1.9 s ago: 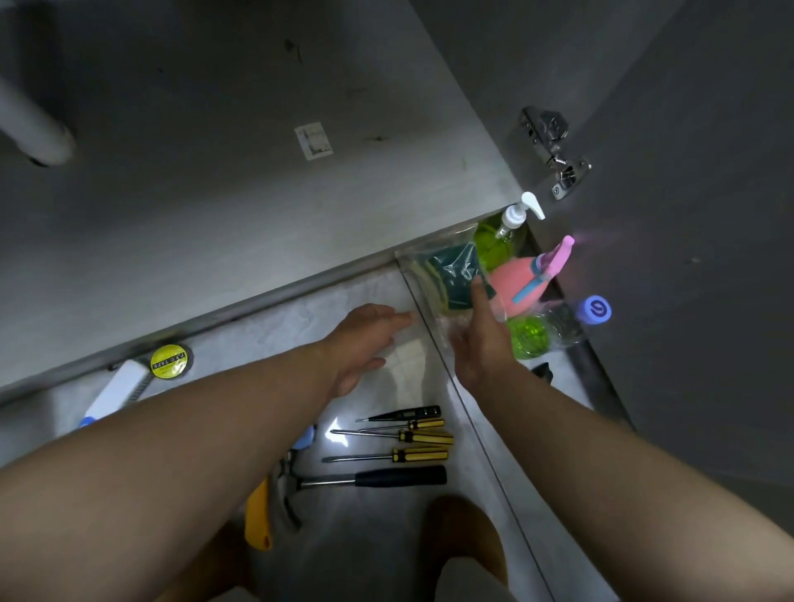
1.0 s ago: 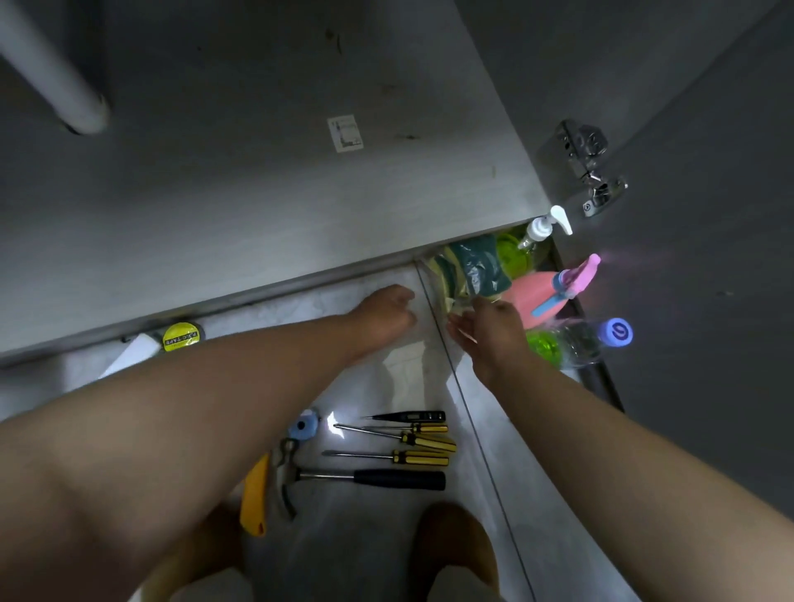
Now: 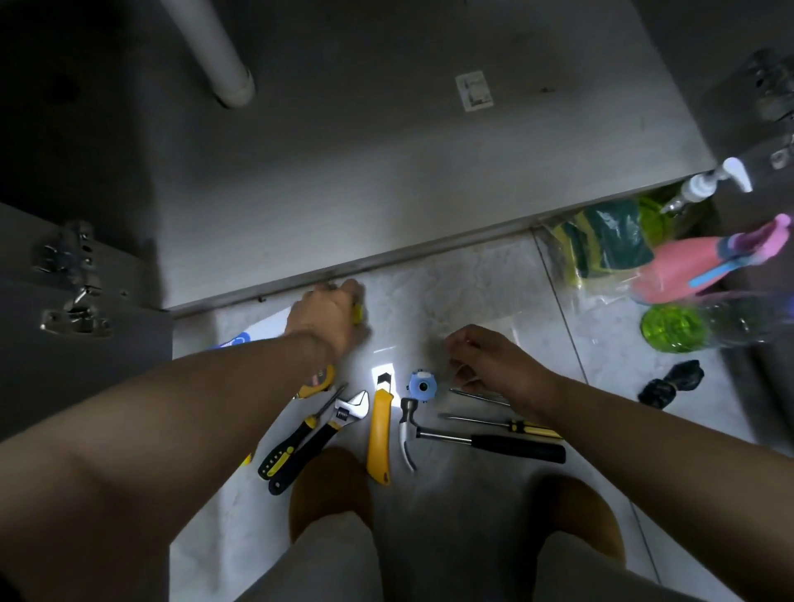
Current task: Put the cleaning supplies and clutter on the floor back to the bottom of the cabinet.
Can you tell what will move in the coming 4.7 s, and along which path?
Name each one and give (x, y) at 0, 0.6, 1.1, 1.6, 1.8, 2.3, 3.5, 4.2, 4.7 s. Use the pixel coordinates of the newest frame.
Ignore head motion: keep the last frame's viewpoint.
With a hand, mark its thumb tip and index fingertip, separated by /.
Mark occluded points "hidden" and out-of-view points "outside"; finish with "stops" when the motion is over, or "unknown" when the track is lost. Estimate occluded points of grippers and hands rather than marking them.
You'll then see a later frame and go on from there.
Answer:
small round yellow tin: (357, 313) (597, 366) (620, 325) stops
blue plastic connector: (422, 386) (422, 386) (422, 386) (422, 386) (422, 386) (422, 386) (506, 254) stops
white plastic connector: hidden (307, 338) (307, 338) (307, 338) (304, 338) (298, 339) (396, 315) (471, 315) (507, 302)
long yellow and black striped screwdriver: (484, 398) (484, 398) (484, 398) (511, 406) (512, 395) hidden (496, 396) stops
left hand: (366, 327)/(358, 301) (496, 385)/(496, 363) (456, 385)/(467, 369) (396, 397)/(415, 359) (350, 389)/(360, 350) (301, 360)/(294, 328) (398, 328)/(392, 312) (469, 336)/(465, 314) (405, 344)/(406, 327)
right hand: (453, 349)/(443, 350) (599, 366)/(608, 366) (603, 348)/(636, 340) (536, 420)/(535, 378) (530, 413)/(537, 371) (451, 401)/(421, 360) (526, 268)/(508, 250) (479, 325)/(471, 311) (514, 301)/(514, 300)

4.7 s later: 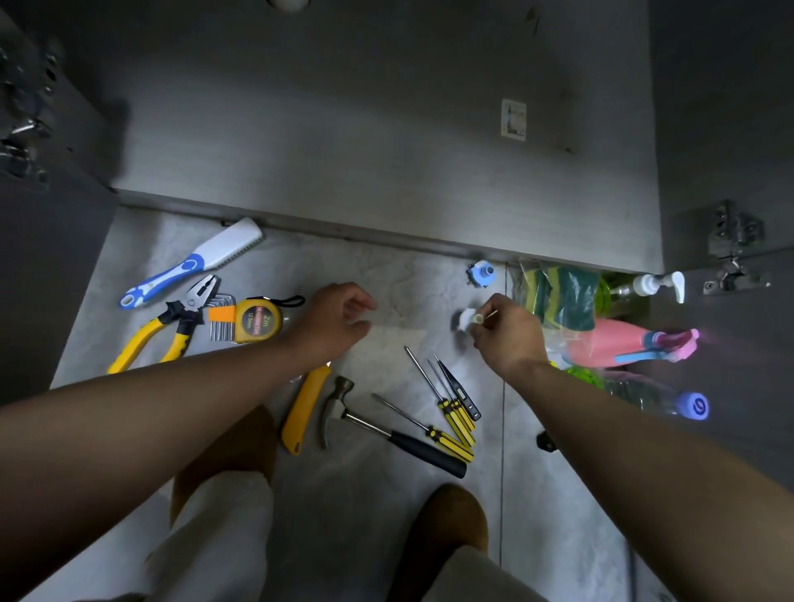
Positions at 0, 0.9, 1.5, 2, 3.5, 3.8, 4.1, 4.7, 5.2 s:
white plastic connector: (469, 320) (486, 307) stops
yellow utility knife: (304, 407) (304, 407) (318, 370) (488, 331) (453, 342) stops
blue and white scrub brush: (195, 262) (195, 262) (195, 262) (195, 262) (536, 424) (538, 465) (523, 456) stops
small black bundle: (546, 441) (546, 441) (546, 441) (546, 441) (546, 441) (546, 441) (546, 441) (561, 434) (584, 435)
yellow-handled pliers: (171, 321) (171, 321) (186, 313) (211, 309) (201, 320) stops
left hand: (365, 325)/(371, 309) (227, 318)/(219, 291) (197, 338)/(171, 308) (207, 324)/(185, 301) (486, 456)/(524, 417) (468, 440)/(482, 432) (433, 408)/(450, 407) (424, 401)/(439, 398) (415, 391)/(436, 390)
right hand: (476, 321)/(477, 321) (367, 381)/(355, 359) (308, 402)/(307, 364) (464, 357)/(466, 328) (507, 428)/(496, 436) (523, 467)/(528, 491) (520, 469)/(521, 474) (546, 458)/(549, 437) (535, 467)/(557, 465)

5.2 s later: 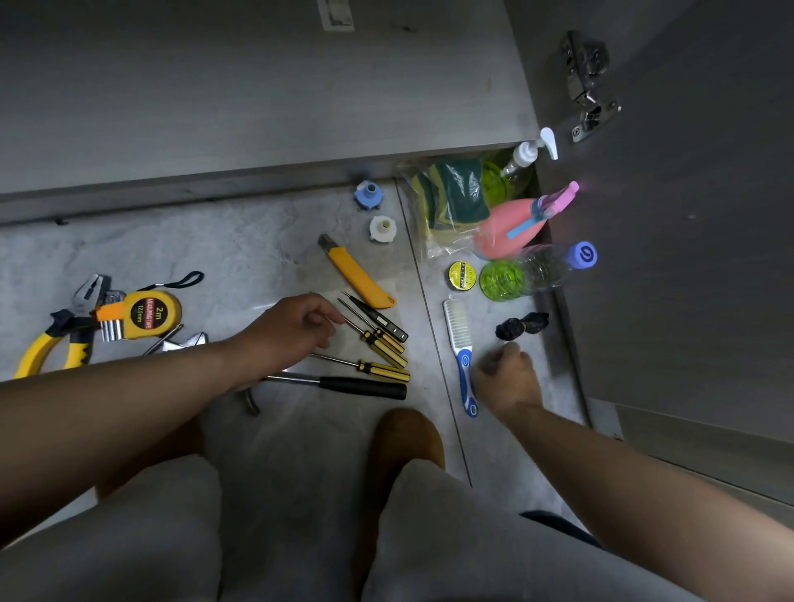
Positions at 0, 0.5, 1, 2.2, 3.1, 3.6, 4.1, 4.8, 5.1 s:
blue and white scrub brush: (462, 355) (472, 339) (452, 323) stops
claw hammer with black grip: (324, 382) (324, 382) (324, 382) (279, 326) (93, 319) (9, 323) (16, 305) (6, 309) (6, 309)
adjustable wrench with black handle: (186, 343) (186, 343) (186, 343) (186, 343) (186, 343) (186, 343) (156, 387) (128, 354) (61, 284)
yellow-handled pliers: (69, 328) (69, 328) (69, 328) (126, 289) (212, 274) stops
left hand: (324, 331)/(342, 323) (304, 330)/(324, 323) (208, 330)/(232, 312) (107, 328)/(86, 286) (99, 288)/(135, 285) (9, 304)/(16, 308) (17, 309)/outside (148, 367)/(150, 356) (80, 307)/(73, 305)
right hand: (473, 366)/(494, 358) (476, 361)/(487, 355) (387, 350)/(396, 350) (274, 334)/(288, 328) (151, 335)/(141, 304) (219, 366)/(198, 348) (225, 361)/(204, 340) (171, 345)/(160, 322) (173, 317)/(160, 285)

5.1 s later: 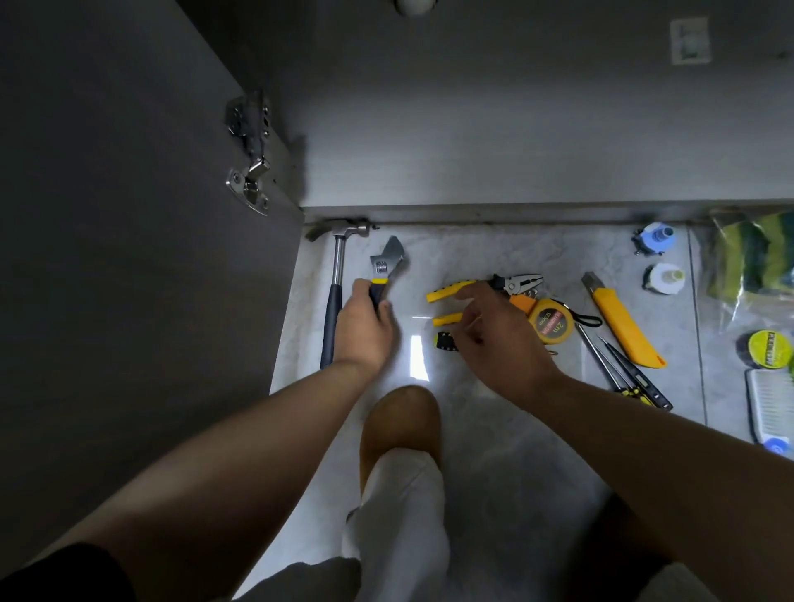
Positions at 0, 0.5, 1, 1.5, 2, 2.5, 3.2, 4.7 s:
yellow utility knife: (624, 321) (624, 321) (624, 321) (624, 321) (624, 321) (631, 321) (576, 305) (441, 300)
adjustable wrench with black handle: (381, 279) (366, 278) (367, 274) (367, 294) stops
yellow-handled pliers: (491, 290) (491, 290) (491, 290) (491, 290) (497, 293) (505, 293) (473, 295) (391, 287)
screwdriver with thick black and yellow handle: (452, 341) (452, 341) (452, 341) (452, 341) (452, 341) (562, 355) (535, 385) (553, 364)
left hand: (382, 299)/(377, 296) (364, 313)/(361, 295) (355, 320)/(367, 276) (410, 313)/(412, 287) (483, 348)/(483, 277) (507, 358)/(488, 281) (487, 343)/(451, 307) (412, 327)/(372, 306)
right hand: (459, 327)/(456, 297) (474, 347)/(469, 319) (486, 357)/(475, 335) (582, 355)/(590, 345) (653, 374)/(671, 364) (630, 373)/(656, 350) (569, 349)/(585, 332) (459, 344)/(472, 333)

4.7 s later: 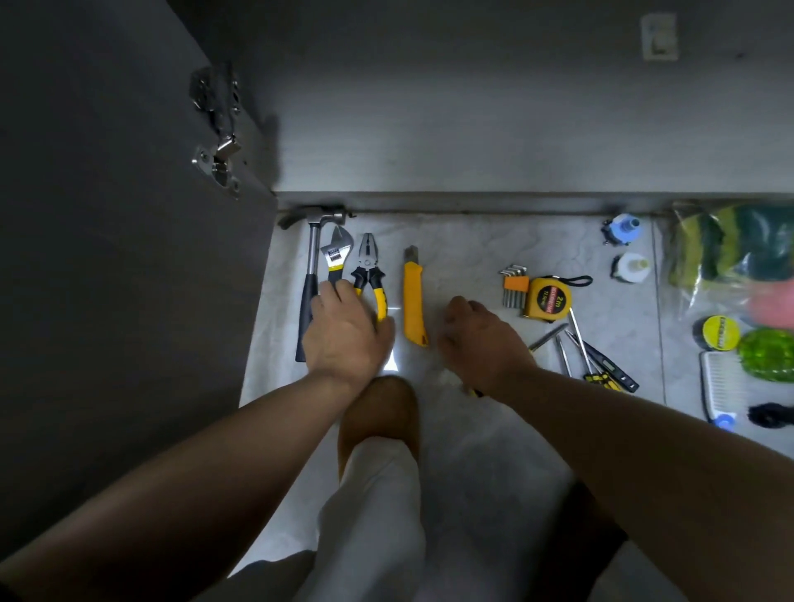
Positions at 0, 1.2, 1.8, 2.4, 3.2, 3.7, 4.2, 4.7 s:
yellow utility knife: (414, 298) (414, 298) (423, 263) (410, 271) stops
yellow tape measure: (548, 298) (548, 298) (548, 298) (548, 298) (548, 298) (548, 298) (557, 286) (591, 258)
hex key set in orange holder: (515, 285) (515, 285) (515, 285) (515, 285) (515, 285) (515, 285) (521, 276) (552, 241)
screwdriver with thick black and yellow handle: (527, 350) (466, 291) (456, 299) (456, 299) (441, 290) (439, 290) (467, 275) (467, 275)
long yellow and black striped screwdriver: (564, 360) (589, 400) (518, 384) (480, 311) (475, 293) (465, 285) (482, 286) (525, 278)
left hand: (390, 316)/(349, 296) (480, 321)/(455, 307) (447, 305)/(436, 287) (414, 340)/(417, 271) (446, 339)/(450, 297) (437, 338)/(441, 296) (448, 351)/(456, 301) (467, 348)/(485, 310)
right hand: (437, 333)/(449, 322) (577, 416)/(595, 410) (493, 393)/(505, 384) (472, 321)/(485, 320) (466, 329)/(480, 319) (459, 325)/(471, 312) (522, 346)/(517, 292) (597, 337)/(606, 307)

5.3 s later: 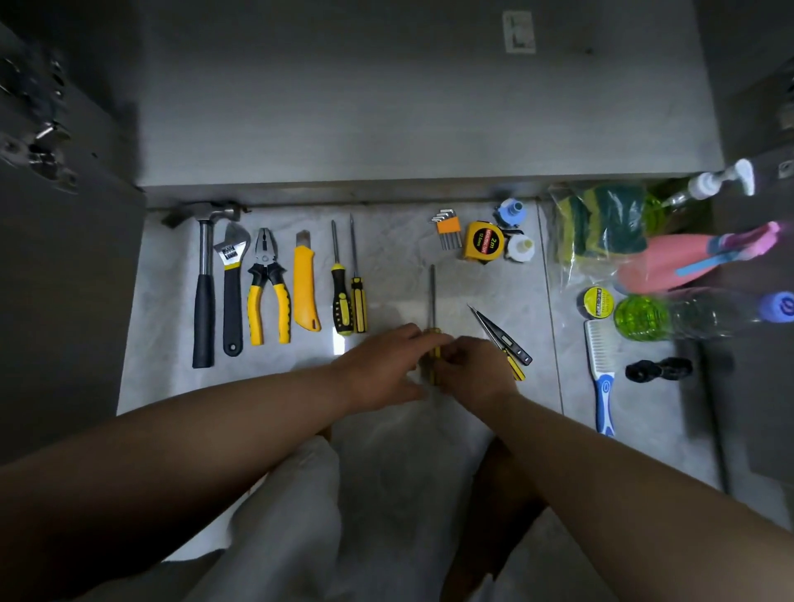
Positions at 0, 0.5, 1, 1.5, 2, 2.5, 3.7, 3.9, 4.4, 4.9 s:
screwdriver with thick black and yellow handle: (340, 285) (340, 285) (340, 285) (324, 278) (311, 274) (318, 250) stops
long yellow and black striped screwdriver: (357, 283) (357, 283) (357, 283) (357, 283) (308, 265) (304, 269) (328, 262) stops
long yellow and black striped screwdriver: (433, 333) (399, 282) (391, 277) (391, 277) (391, 277) (390, 258) (379, 276) stops
small yellow and black screwdriver: (509, 359) (501, 348) (441, 324) (411, 266) (410, 291) (410, 291) (412, 293) (407, 288) (401, 286) (408, 284)
black voltage tester pen: (504, 338) (494, 329) (505, 332) (505, 332) (505, 332) (505, 332) (505, 332) (505, 332) (483, 320) (448, 299)
left hand: (425, 391)/(451, 335) (405, 331)/(407, 286) (382, 323)/(370, 268) (342, 335)/(342, 281) (330, 328)/(334, 277) (344, 331)/(348, 273) (361, 320)/(364, 274) (361, 321)/(364, 274) (367, 328)/(372, 277) (405, 317)/(419, 290)
right hand: (435, 366)/(444, 371) (499, 363)/(512, 353) (444, 343)/(451, 345) (397, 306)/(408, 292) (361, 321)/(345, 288) (379, 313)/(377, 282) (416, 310)/(428, 299) (413, 305)/(422, 298) (486, 324)/(500, 307) (451, 311)/(457, 301)

